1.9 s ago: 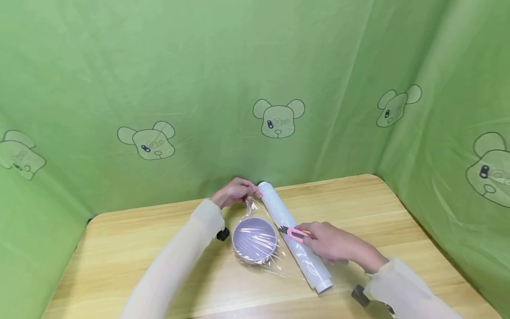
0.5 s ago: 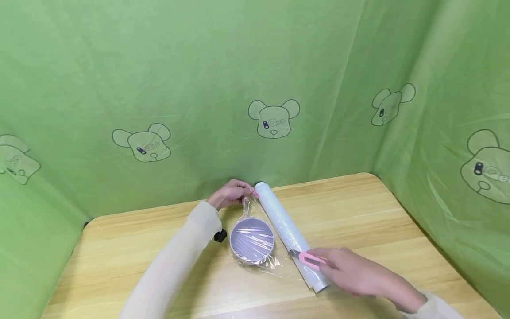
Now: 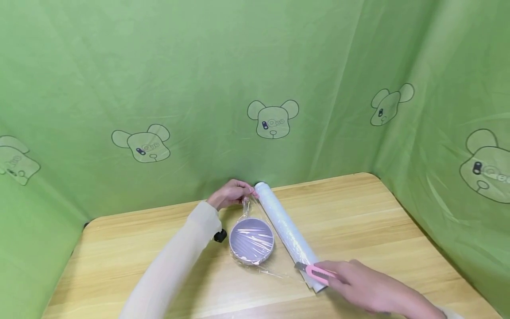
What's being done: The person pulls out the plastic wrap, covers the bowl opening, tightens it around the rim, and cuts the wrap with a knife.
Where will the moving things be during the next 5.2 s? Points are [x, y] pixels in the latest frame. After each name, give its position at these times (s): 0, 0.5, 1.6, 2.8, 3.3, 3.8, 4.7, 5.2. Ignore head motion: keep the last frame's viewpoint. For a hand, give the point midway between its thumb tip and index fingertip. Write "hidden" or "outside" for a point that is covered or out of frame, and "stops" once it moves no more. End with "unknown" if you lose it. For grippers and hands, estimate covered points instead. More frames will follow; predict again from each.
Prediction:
pink utility knife: [324, 275] [330, 286] [339, 272] [328, 238] [330, 230] [332, 234] [326, 237] [329, 242]
clear plastic wrap sheet: [261, 242] [261, 243] [259, 242] [258, 242] [258, 241] [259, 241] [252, 244] [250, 242]
left hand: [267, 192] [267, 192] [261, 199] [254, 225] [254, 237] [258, 238] [251, 242] [248, 240]
right hand: [328, 271] [331, 280] [342, 268] [331, 229] [332, 220] [337, 227] [337, 223] [296, 232]

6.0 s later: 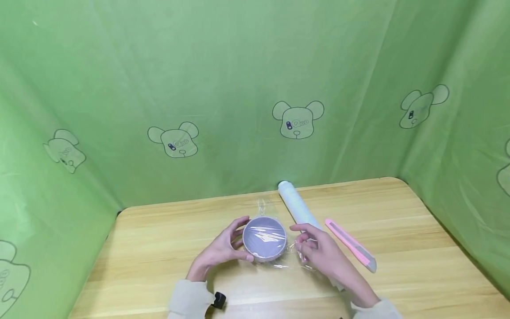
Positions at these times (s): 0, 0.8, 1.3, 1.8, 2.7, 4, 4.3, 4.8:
right hand: [306, 236] [308, 243] [301, 245] [296, 261] [299, 251] [281, 260] [285, 261] [299, 236]

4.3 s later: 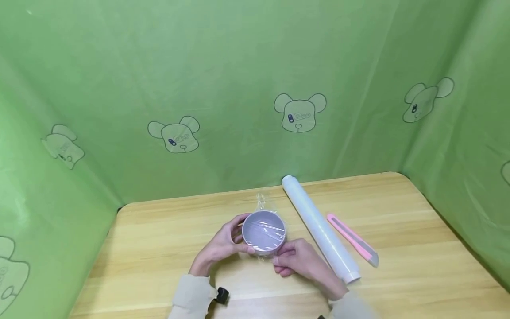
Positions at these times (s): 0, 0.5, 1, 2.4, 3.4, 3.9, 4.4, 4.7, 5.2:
right hand: [287, 256] [301, 232] [299, 231] [295, 246] [297, 225] [297, 217] [303, 217] [300, 224] [305, 209]

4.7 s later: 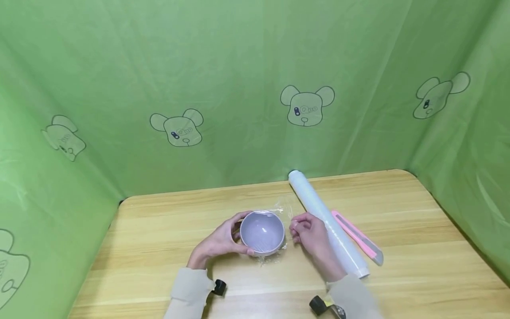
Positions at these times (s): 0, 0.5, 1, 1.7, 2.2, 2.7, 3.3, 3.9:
right hand: [304, 221] [310, 206] [299, 208] [294, 206] [292, 219] [297, 226] [297, 232] [292, 224]

